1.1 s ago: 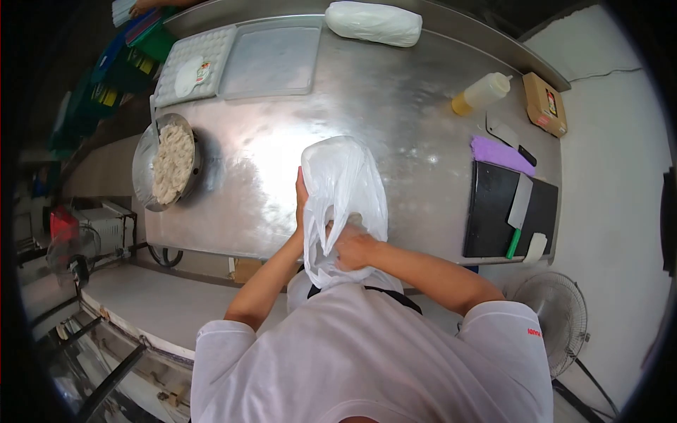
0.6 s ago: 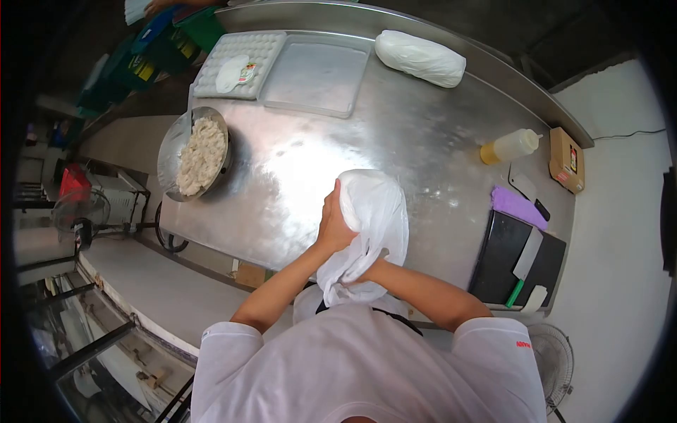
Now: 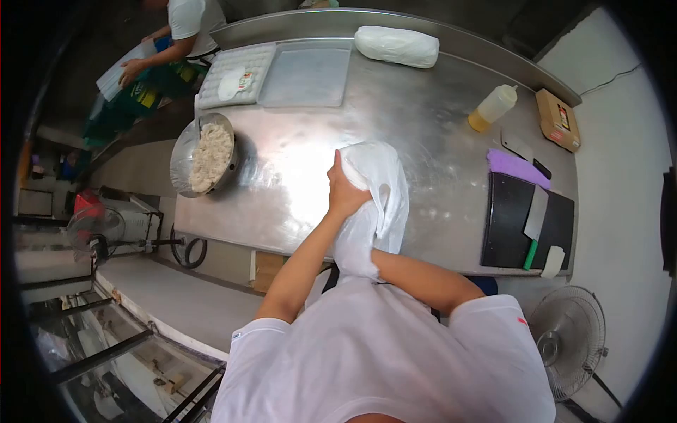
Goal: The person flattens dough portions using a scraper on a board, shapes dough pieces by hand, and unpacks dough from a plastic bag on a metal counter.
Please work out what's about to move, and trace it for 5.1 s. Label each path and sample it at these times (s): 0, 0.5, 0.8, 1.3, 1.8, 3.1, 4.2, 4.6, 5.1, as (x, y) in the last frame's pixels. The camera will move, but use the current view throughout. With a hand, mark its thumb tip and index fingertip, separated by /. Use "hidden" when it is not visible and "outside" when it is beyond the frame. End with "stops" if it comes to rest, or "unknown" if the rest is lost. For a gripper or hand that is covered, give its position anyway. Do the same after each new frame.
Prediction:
white plastic bag of dough: (372, 203) (378, 203) (379, 199) (377, 200) (378, 205) (390, 201) (394, 200) (384, 203) (379, 199)
small white dough lump: hidden hidden hidden hidden hidden (465, 197) hidden hidden (427, 210)
left hand: (379, 191)/(333, 153) (391, 202)/(352, 156) (389, 198)/(355, 152) (388, 198)/(360, 155) (384, 200)/(359, 162) (379, 192)/(359, 162) (384, 208)/(388, 179) (365, 259)/(364, 253) (378, 210)/(364, 168)
right hand: (334, 263)/(331, 253) (358, 261)/(355, 248) (371, 238)/(370, 227) (372, 232)/(371, 218) (374, 248)/(374, 233) (465, 193)/(460, 183) (417, 206)/(426, 194) (402, 236)/(406, 221) (379, 245)/(382, 216)

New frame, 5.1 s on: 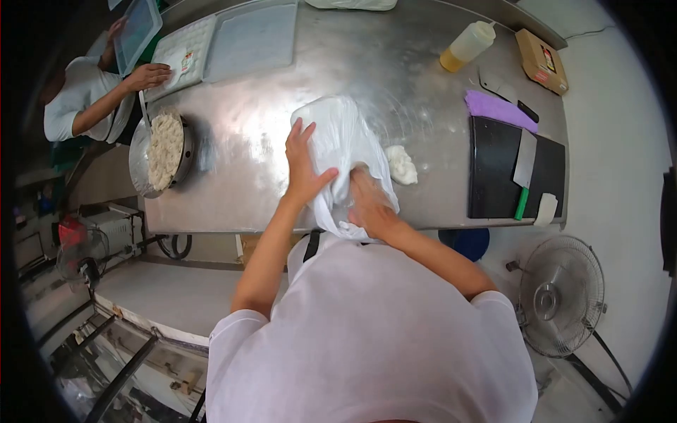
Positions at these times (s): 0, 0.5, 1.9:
left hand: (343, 173)/(318, 130) (348, 158)/(324, 114) (345, 150)/(321, 110)
right hand: (350, 212)/(348, 179) (358, 198)/(351, 181) (343, 199)/(341, 192)

